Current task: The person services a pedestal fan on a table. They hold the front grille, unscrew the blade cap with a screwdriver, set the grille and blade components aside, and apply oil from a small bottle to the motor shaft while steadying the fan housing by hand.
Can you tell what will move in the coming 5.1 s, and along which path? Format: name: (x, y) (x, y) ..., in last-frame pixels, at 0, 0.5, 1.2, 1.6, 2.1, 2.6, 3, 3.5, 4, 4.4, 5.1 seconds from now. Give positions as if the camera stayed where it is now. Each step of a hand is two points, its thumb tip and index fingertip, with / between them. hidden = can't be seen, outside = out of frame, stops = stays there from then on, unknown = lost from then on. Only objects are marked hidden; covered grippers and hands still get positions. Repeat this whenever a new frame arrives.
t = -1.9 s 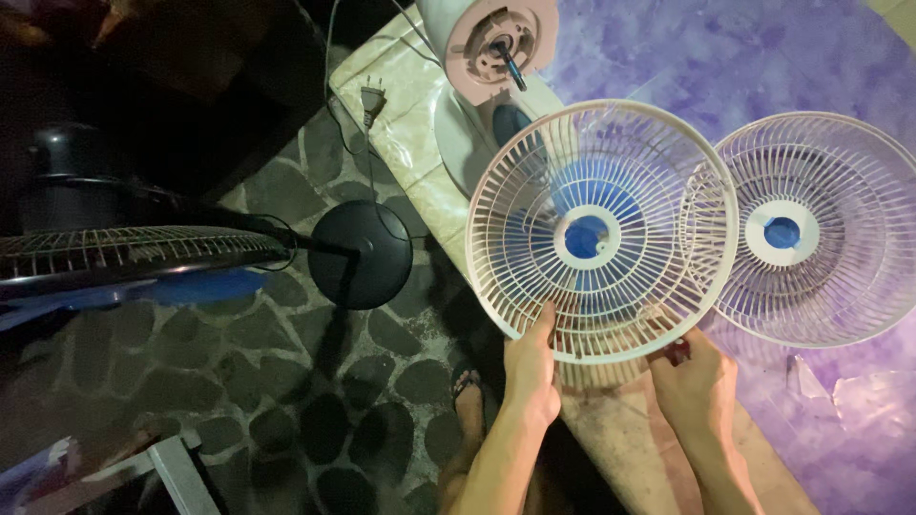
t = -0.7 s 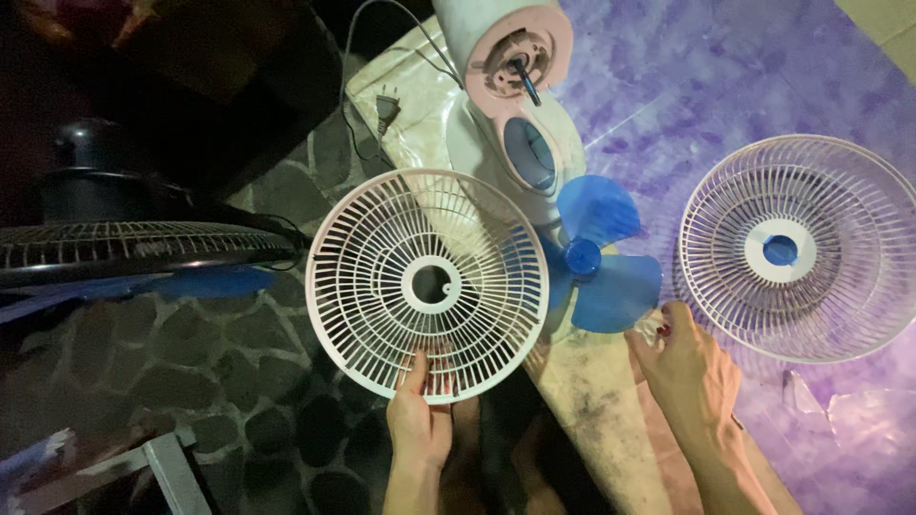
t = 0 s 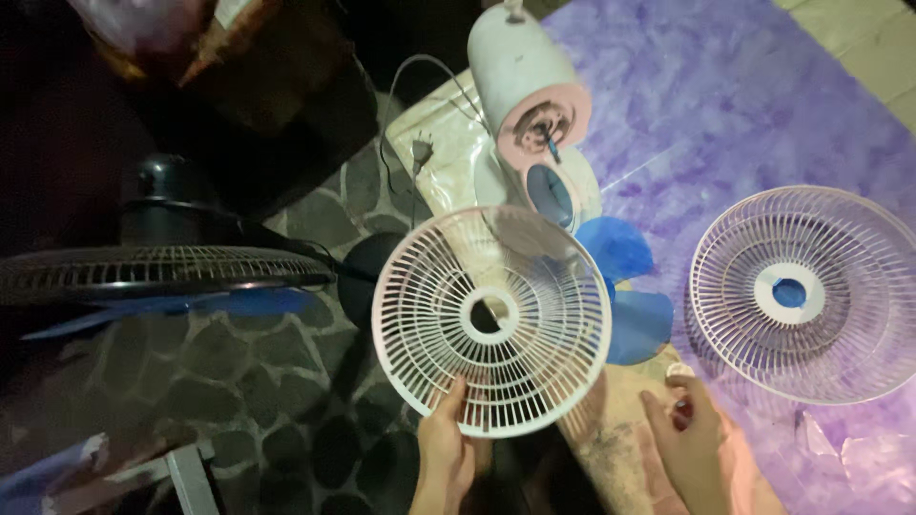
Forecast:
white fan grille with open centre hole: (491, 318) (626, 341) (848, 278) (847, 254) (761, 76) (728, 80) (722, 108) stops
red screwdriver with clear handle: (681, 411) (711, 422) (803, 442) (788, 418) (785, 162) (706, 209) (649, 243) (586, 281) (581, 230) (588, 236) (590, 238)
white and pink fan body with motor housing: (532, 112) (532, 112) (532, 112) (532, 112) (532, 112) (532, 112) (532, 112) (532, 112) (539, 135) stops
left hand: (460, 360)/(467, 343) (558, 348)/(569, 331) (558, 325)/(576, 333) (560, 346)/(571, 347) (549, 355)/(560, 360) (535, 369)/(547, 371) (542, 340)/(556, 342) (524, 193)/(519, 187) (540, 218)/(533, 182) stops
right hand: (643, 392)/(668, 376) (672, 386)/(661, 385) (807, 347)/(806, 360) (790, 321)/(791, 331) (740, 121)/(737, 144) (719, 138)/(712, 176) (676, 193)/(682, 192) (577, 288)/(584, 281) (554, 198)/(565, 212) (567, 197)/(566, 216) (566, 197)/(565, 221)

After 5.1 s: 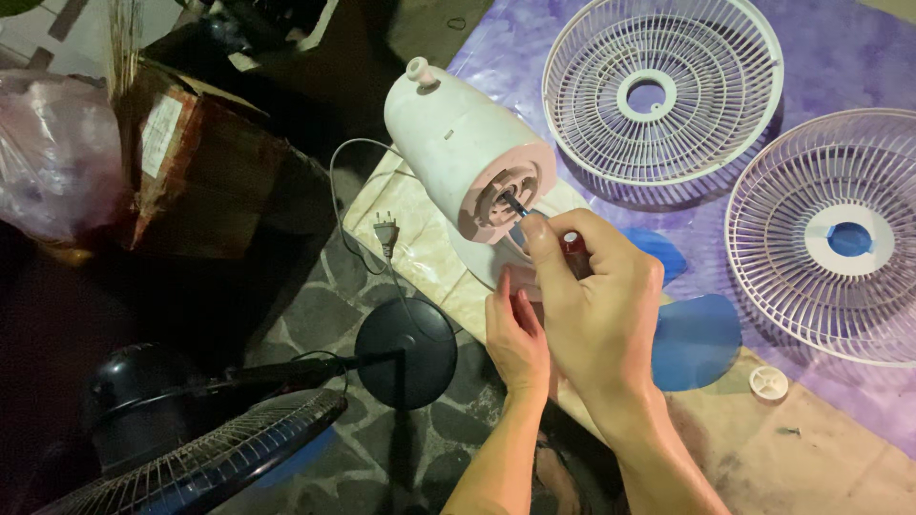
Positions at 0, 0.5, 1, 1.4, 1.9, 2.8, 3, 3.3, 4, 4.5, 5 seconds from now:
red screwdriver with clear handle: (575, 253) (580, 240) (553, 216) (588, 240) (546, 243) (544, 239) (545, 238) (576, 267) (737, 361) (650, 274) (596, 247)
left hand: (520, 247)/(497, 210) (521, 249)/(498, 208) (528, 251)/(499, 202) (526, 256)/(503, 215) (551, 267)/(520, 246) (553, 259)/(524, 242) (553, 258)/(521, 243) (533, 254)/(507, 226) (523, 253)/(503, 219) (519, 265)/(502, 232) (520, 263)/(501, 231)
right hand: (532, 221)/(543, 243) (512, 221)/(553, 191) (500, 209)/(531, 182) (503, 266)/(590, 164) (460, 249)/(550, 171) (457, 248)/(550, 161) (459, 248)/(552, 160) (516, 287)/(586, 209) (706, 330)/(692, 329) (692, 313)/(671, 288) (643, 277)/(631, 255)

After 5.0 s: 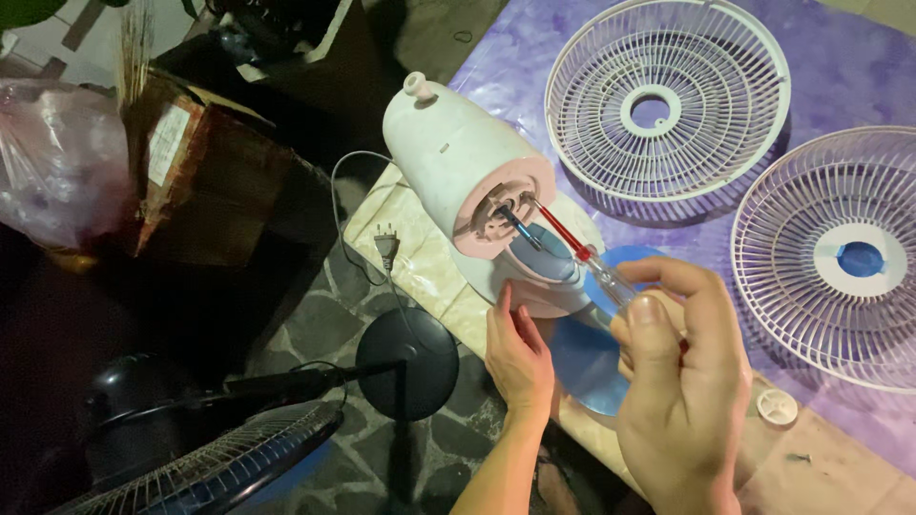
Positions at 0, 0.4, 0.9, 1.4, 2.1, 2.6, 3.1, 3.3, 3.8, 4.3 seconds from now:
red screwdriver with clear handle: (598, 267) (599, 262) (589, 255) (586, 226) (570, 215) (576, 209) (570, 215) (571, 219) stops
white and pink fan body with motor housing: (478, 177) (477, 178) (476, 174) (468, 158) (454, 161) stops
left hand: (521, 280)/(503, 248) (521, 280)/(502, 251) (518, 281)/(506, 263) (388, 188)/(507, 173) (409, 179)/(493, 178) (409, 175)/(489, 172) (409, 174)/(492, 173) stops
right hand: (646, 299)/(634, 276) (648, 292)/(635, 272) (635, 288)/(625, 266) (611, 239)/(609, 234) (586, 227)/(583, 269) (573, 231)/(597, 218) (603, 207)/(606, 257) (588, 227)/(601, 255) (580, 235)/(620, 230) (581, 236)/(612, 227)

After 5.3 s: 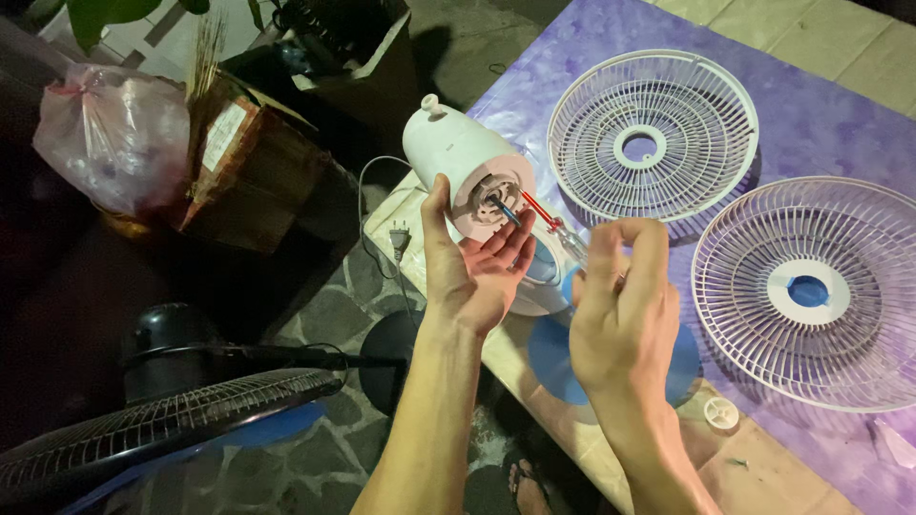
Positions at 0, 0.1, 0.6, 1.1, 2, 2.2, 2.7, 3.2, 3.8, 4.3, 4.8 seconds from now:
right hand: (601, 233)/(606, 239) (608, 231)/(605, 240) (576, 251)/(605, 233) (560, 258)/(589, 237) (588, 257)/(578, 226) (579, 264)/(568, 240) (607, 230)/(596, 238) (584, 236)/(600, 233) (592, 238)/(598, 233) (580, 256)/(598, 237) (593, 270)/(566, 257)

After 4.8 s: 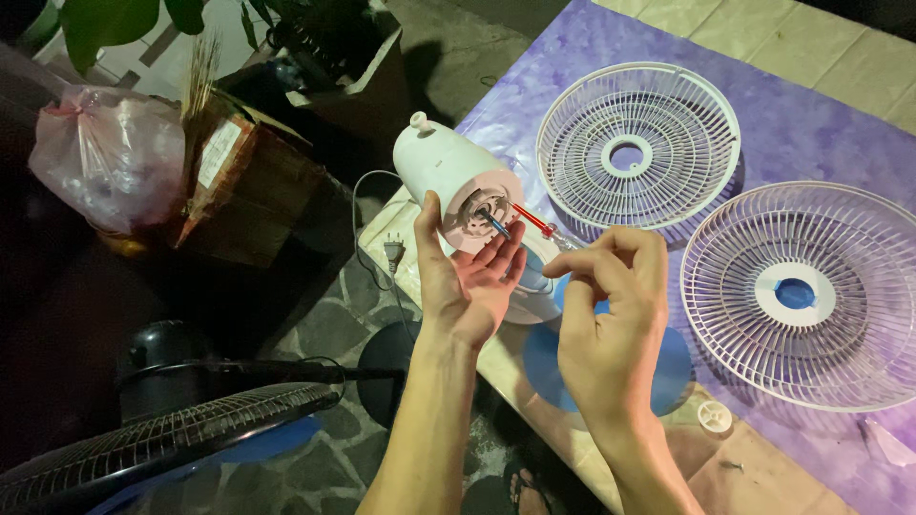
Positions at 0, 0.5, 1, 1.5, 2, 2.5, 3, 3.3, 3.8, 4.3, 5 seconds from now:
right hand: (580, 276)/(554, 265) (566, 249)/(608, 206) (581, 255)/(578, 245) (565, 257)/(568, 244) (563, 261)/(558, 238) (580, 258)/(588, 252) (570, 266)/(574, 253) (563, 271)/(559, 253) (588, 253)/(592, 234) (585, 249)/(581, 294) (564, 261)/(592, 271)

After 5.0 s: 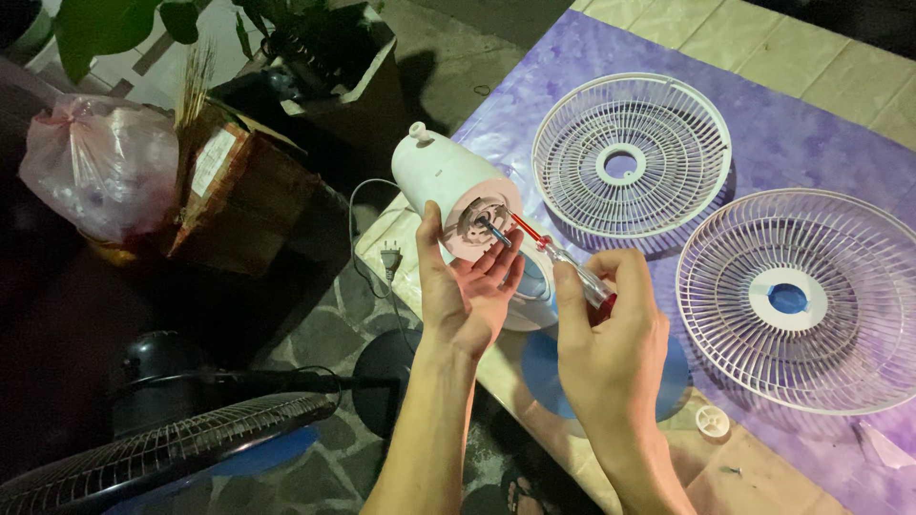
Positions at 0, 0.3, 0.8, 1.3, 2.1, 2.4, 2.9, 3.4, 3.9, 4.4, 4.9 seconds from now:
right hand: (561, 267)/(588, 277) (560, 263)/(577, 297) (566, 263)/(582, 312) (558, 267)/(576, 296) (576, 256)/(575, 320) (571, 260)/(579, 315) (568, 265)/(595, 303) (556, 272)/(587, 285) (586, 252)/(583, 305) (578, 240)/(584, 282) (568, 249)/(584, 276)

